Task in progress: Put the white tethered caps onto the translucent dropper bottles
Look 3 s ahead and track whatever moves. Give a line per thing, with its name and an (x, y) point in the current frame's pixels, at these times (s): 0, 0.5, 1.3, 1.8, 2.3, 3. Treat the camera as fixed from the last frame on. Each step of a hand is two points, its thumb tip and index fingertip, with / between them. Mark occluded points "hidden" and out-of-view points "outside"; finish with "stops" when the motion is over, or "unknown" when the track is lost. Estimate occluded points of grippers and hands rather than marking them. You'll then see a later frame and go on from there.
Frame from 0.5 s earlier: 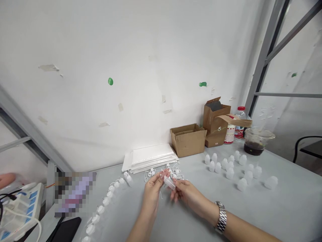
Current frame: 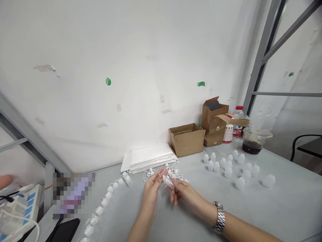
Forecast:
translucent dropper bottle: (169, 182) (170, 183) (175, 176) (170, 178) stops
left hand: (162, 174)/(163, 167) (165, 175)/(167, 171) (167, 178)/(169, 180) (152, 171)/(152, 167) (157, 172)/(157, 167) (160, 173)/(155, 164)
right hand: (172, 177)/(169, 190) (171, 178)/(173, 191) (179, 172)/(179, 178) (174, 179)/(173, 183) (174, 180)/(172, 182) (175, 182)/(172, 183)

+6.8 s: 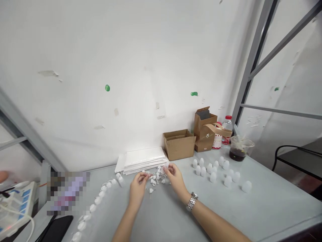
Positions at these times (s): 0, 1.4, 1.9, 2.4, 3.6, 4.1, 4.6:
translucent dropper bottle: (167, 167) (156, 180) (155, 184) (156, 183) stops
left hand: (150, 174)/(148, 176) (152, 176)/(154, 174) (151, 176)/(155, 175) (151, 176)/(154, 174) (152, 177)/(154, 173) (151, 178)/(155, 171) (150, 177)/(155, 171)
right hand: (164, 166)/(166, 167) (156, 182)/(154, 186) (157, 182)/(155, 190) (154, 184)/(154, 189) (155, 184)/(158, 188) (156, 183)/(158, 188) (155, 181)/(159, 189)

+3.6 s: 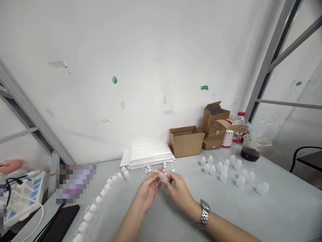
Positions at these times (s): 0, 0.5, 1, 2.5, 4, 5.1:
translucent dropper bottle: (164, 177) (163, 175) (162, 175) (161, 177) (162, 176) (170, 164)
white tethered cap: (158, 173) (158, 171) (158, 171) (156, 172) (157, 171) (149, 170)
left hand: (158, 172)/(160, 168) (157, 172)/(161, 166) (156, 171)/(161, 166) (158, 174)/(163, 167) (158, 173)/(163, 167) (160, 178)/(157, 176)
right hand: (162, 179)/(164, 184) (162, 178)/(165, 183) (162, 175)/(166, 185) (164, 177)/(165, 189) (165, 176)/(161, 184) (174, 163)/(168, 170)

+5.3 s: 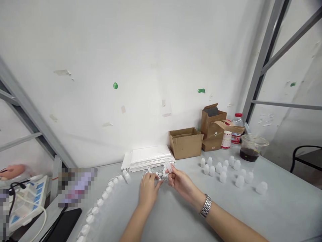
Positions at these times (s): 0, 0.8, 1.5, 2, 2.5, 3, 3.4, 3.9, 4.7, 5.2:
translucent dropper bottle: (169, 167) (163, 174) (160, 178) (160, 179) (163, 178) (163, 176) (163, 177) (164, 174) (163, 178) (163, 178)
white tethered cap: hidden (152, 169) (156, 173) (156, 174) stops
left hand: (160, 181)/(159, 179) (153, 170)/(153, 166) (156, 171)/(158, 170) (157, 172)/(159, 171) (157, 172)/(160, 171) (158, 172)/(159, 172) (158, 172)/(159, 172) (157, 172)/(158, 179) (158, 173)/(160, 172) (159, 174)/(160, 172)
right hand: (172, 166)/(166, 173) (167, 171)/(162, 183) (160, 182)/(165, 187) (163, 177)/(163, 189) (162, 179)/(165, 183) (163, 177)/(165, 181) (163, 177)/(164, 182) (165, 177)/(166, 177) (164, 176)/(165, 187) (165, 175)/(166, 186)

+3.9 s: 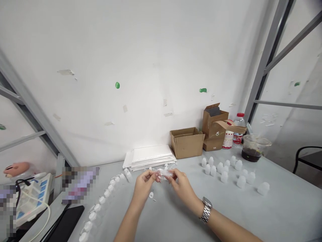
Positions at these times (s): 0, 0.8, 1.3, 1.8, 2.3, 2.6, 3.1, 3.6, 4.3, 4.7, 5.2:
translucent dropper bottle: (166, 173) (164, 177) (164, 177) (164, 178) (165, 177) (165, 177) (168, 174) (173, 171) (165, 177) stops
white tethered cap: (159, 173) (159, 172) (159, 173) (159, 174) (159, 174) (160, 174) (161, 173) (167, 167) (159, 174) stops
left hand: (159, 171)/(159, 178) (160, 171)/(161, 171) (160, 173)/(161, 171) (159, 174)/(160, 174) (162, 173)/(163, 178) (161, 173)/(162, 177) (159, 174)/(162, 180) (156, 179)/(160, 178) (151, 168)/(152, 166) (151, 170)/(153, 168) (153, 171)/(154, 168)
right hand: (167, 176)/(167, 176) (165, 175)/(166, 186) (166, 174)/(167, 185) (164, 177)/(164, 186) (164, 175)/(166, 180) (164, 177)/(167, 184) (169, 173)/(169, 179) (171, 169)/(171, 171) (164, 179)/(165, 179) (164, 179)/(165, 181) (164, 180)/(165, 183)

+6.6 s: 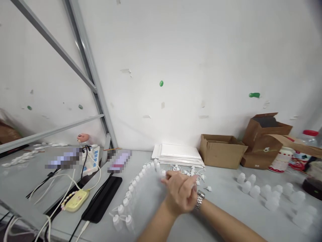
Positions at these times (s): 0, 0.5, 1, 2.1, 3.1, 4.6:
translucent dropper bottle: (255, 192) (255, 192) (255, 192) (241, 198) (199, 172) (194, 177)
white tethered cap: hidden hidden hidden (177, 170) (174, 174) (191, 172)

